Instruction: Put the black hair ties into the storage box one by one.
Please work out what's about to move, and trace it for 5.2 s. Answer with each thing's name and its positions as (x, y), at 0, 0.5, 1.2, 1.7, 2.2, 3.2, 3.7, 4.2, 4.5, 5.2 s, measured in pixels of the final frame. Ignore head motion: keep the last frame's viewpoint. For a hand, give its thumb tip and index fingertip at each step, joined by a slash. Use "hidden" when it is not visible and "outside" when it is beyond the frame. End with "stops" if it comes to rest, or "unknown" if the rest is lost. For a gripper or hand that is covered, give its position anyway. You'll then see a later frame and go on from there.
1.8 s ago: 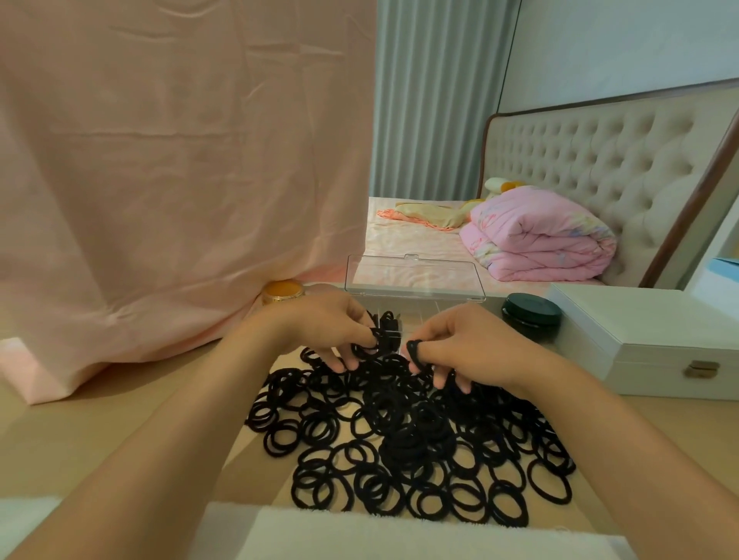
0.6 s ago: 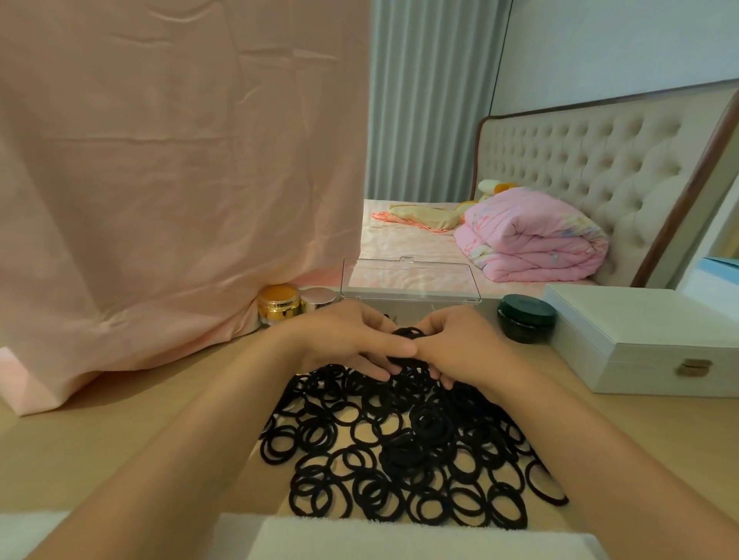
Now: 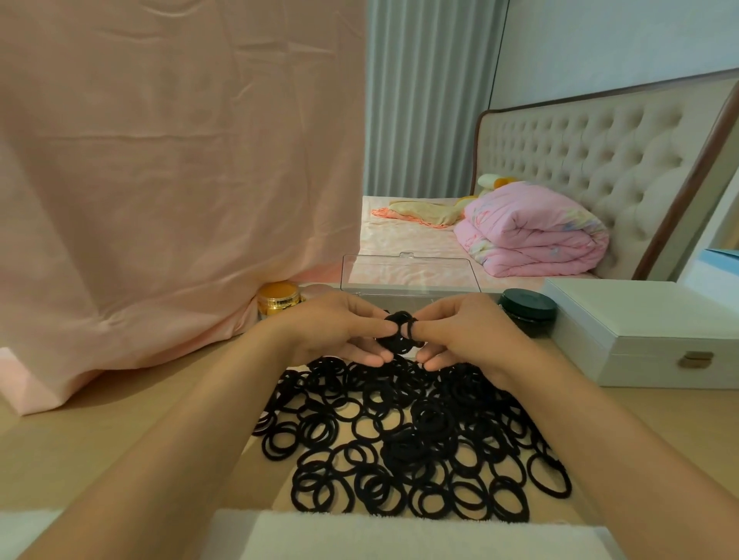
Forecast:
bunch of black hair ties: (400, 333) (380, 328) (355, 295) (365, 292) (366, 320) stops
left hand: (393, 328)/(401, 330) (380, 328)/(387, 326) (353, 278)/(366, 282) (345, 287)/(341, 277) (345, 316)/(349, 295) (360, 337)/(360, 292) (346, 318)/(357, 289) (315, 370)/(329, 355) (322, 349)/(344, 338) (357, 349)/(359, 345)
right hand: (403, 329)/(410, 326) (386, 328)/(392, 320) (352, 283)/(366, 286) (361, 289)/(368, 287) (368, 301)/(372, 301) (355, 325)/(355, 325) (374, 329)/(349, 326) (377, 392)/(357, 377) (376, 378)/(364, 378) (357, 366)/(352, 349)

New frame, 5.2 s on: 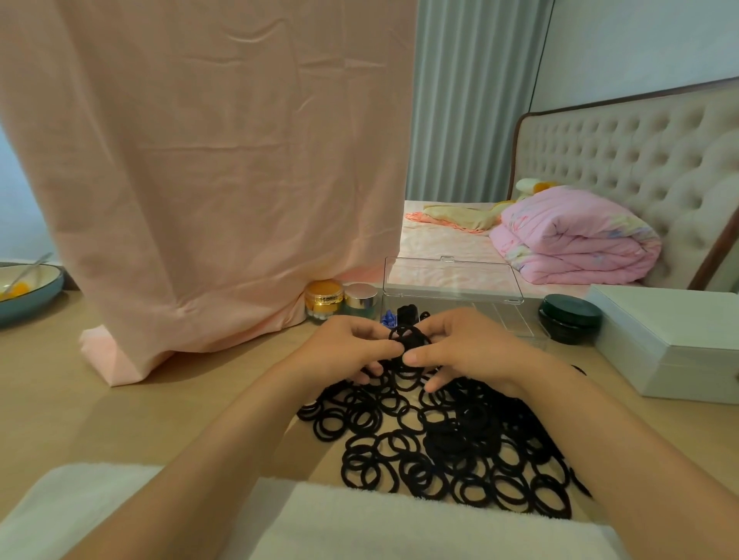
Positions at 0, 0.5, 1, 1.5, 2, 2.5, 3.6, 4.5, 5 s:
bunch of black hair ties: (406, 341) (393, 333) (371, 371) (375, 349) (404, 355) (378, 359) (413, 352) (411, 337) (456, 285)
left hand: (402, 344)/(403, 341) (397, 346)/(399, 349) (376, 369)/(379, 380) (383, 347)/(380, 341) (402, 343)/(412, 347) (378, 360)/(385, 348) (404, 345)/(415, 336) (403, 331)/(405, 322) (424, 292)/(421, 285)
right hand: (402, 360)/(397, 344) (404, 352)/(409, 315) (426, 389)/(430, 385) (426, 349)/(420, 351) (405, 343)/(404, 343) (409, 364)/(403, 357) (418, 360)/(417, 351) (410, 334)/(406, 328) (458, 279)/(462, 280)

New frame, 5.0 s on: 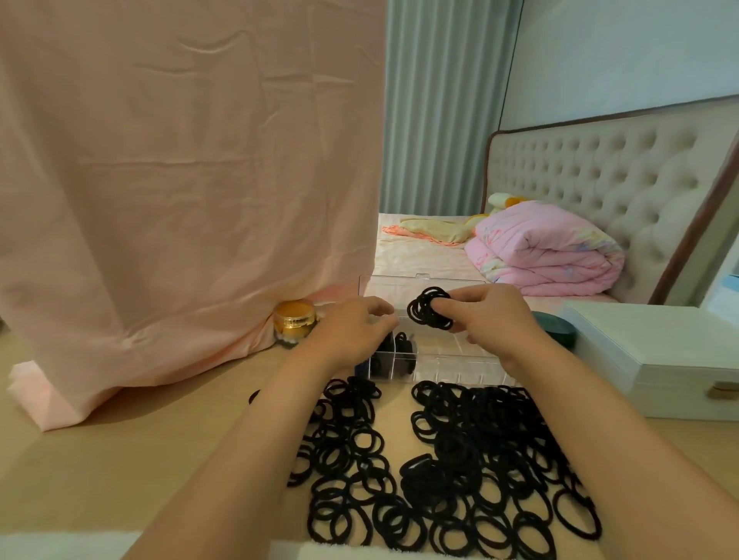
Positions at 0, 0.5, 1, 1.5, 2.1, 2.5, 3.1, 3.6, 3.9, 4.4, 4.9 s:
bunch of black hair ties: (431, 308) (400, 332) (400, 334) (390, 339) (386, 340) (386, 340) (386, 340) (386, 340) (386, 340) hidden hidden
bunch of black hair ties: hidden hidden hidden hidden hidden hidden hidden hidden (358, 394) (382, 369) (368, 383)
pile of black hair ties: (439, 461) (439, 461) (439, 461) (439, 461) (439, 461) (446, 448) (443, 459) stops
left hand: (398, 314)/(396, 306) (386, 335)/(385, 302) (393, 335)/(399, 311) (388, 356)/(387, 313) (396, 355)/(393, 303) (330, 429)/(341, 358) (361, 414)/(365, 355) (361, 396)/(376, 371) (345, 372)/(358, 366) (382, 369)/(387, 361) (378, 392)/(377, 383)
right hand: (433, 300)/(438, 301) (398, 322)/(413, 326) (418, 305)/(405, 314) (402, 333)/(413, 352) (401, 341)/(386, 310) (347, 505)/(342, 405) (401, 375)/(379, 358) (368, 399)/(371, 367) (364, 401)/(365, 396) (388, 374)/(385, 370) (378, 378)/(373, 370)

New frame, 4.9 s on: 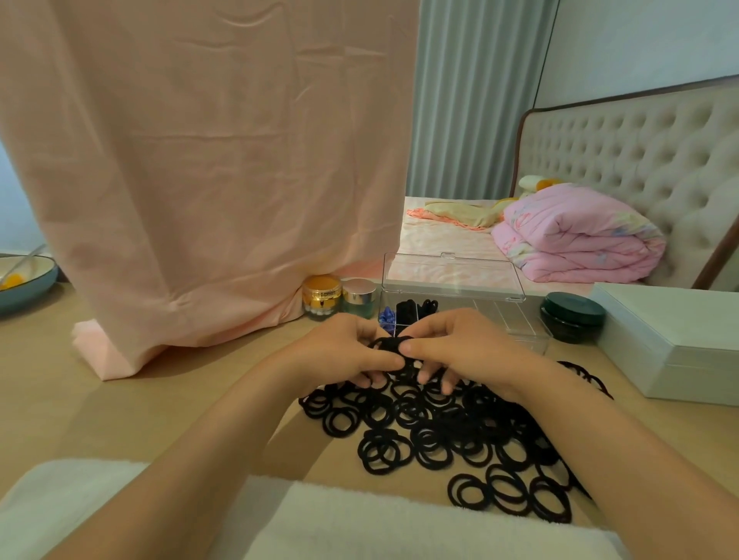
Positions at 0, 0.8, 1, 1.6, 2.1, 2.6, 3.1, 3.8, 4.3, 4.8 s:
bunch of black hair ties: (393, 351) (374, 335) (395, 338) (398, 339) (415, 320) (455, 298) (432, 309) (427, 315) (417, 311) (430, 309)
left hand: (402, 359)/(401, 352) (385, 329)/(382, 336) (403, 336)/(401, 336) (407, 346)/(414, 342) (424, 326)/(422, 315) (443, 275)/(436, 268) (417, 315)/(416, 287) (430, 321)/(430, 299) (421, 327)/(422, 285) (424, 332)/(427, 298)
right hand: (402, 346)/(397, 339) (409, 344)/(405, 331) (393, 335)/(393, 327) (407, 336)/(412, 333) (424, 315)/(419, 304) (458, 291)/(457, 285) (425, 299)/(424, 299) (438, 294)/(422, 298) (420, 332)/(435, 351) (449, 303)/(424, 302)

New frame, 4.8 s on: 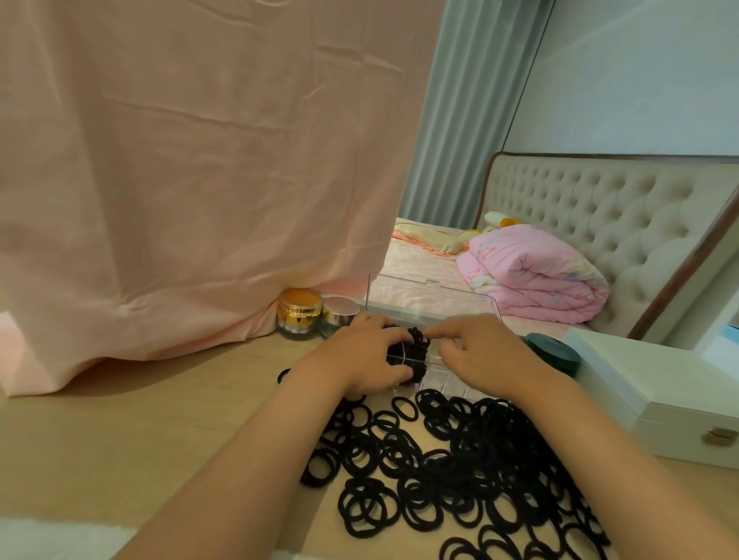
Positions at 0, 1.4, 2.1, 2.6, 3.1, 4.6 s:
bunch of black hair ties: hidden (434, 410) (435, 375) (379, 392) (401, 379) (386, 371)
left hand: (412, 365)/(414, 327) (416, 413)/(425, 387) (427, 371)/(432, 364) (380, 377)/(379, 391) (395, 370)/(389, 379) (385, 365)/(380, 375)
right hand: (441, 337)/(414, 333) (438, 415)/(417, 391) (434, 380)/(424, 353) (429, 430)/(414, 401) (445, 406)/(443, 404) (424, 436)/(438, 433)

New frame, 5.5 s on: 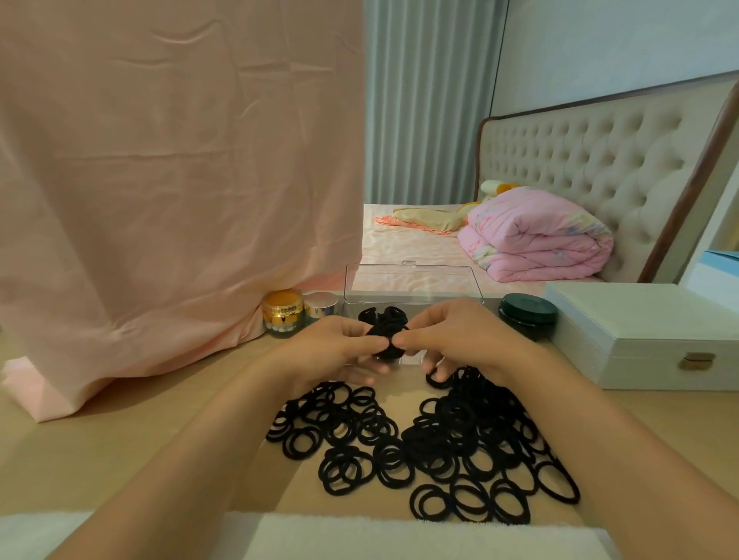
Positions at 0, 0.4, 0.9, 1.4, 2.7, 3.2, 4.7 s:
bunch of black hair ties: (387, 341) (401, 316) (427, 300) (401, 334) (403, 334) (403, 334) hidden
black hair tie: hidden hidden hidden hidden (409, 303) (410, 323) hidden
left hand: (388, 344)/(397, 345) (398, 323)/(402, 315) (403, 328)/(412, 308) (389, 320)/(397, 311) (384, 309)/(389, 298) (376, 312)/(383, 316) (374, 327)/(385, 294)
right hand: (393, 338)/(403, 332) (399, 313)/(394, 305) (427, 296)/(430, 294) (412, 322)/(413, 319) (409, 298)/(412, 300) (405, 301)/(401, 291) (382, 336)/(375, 317)

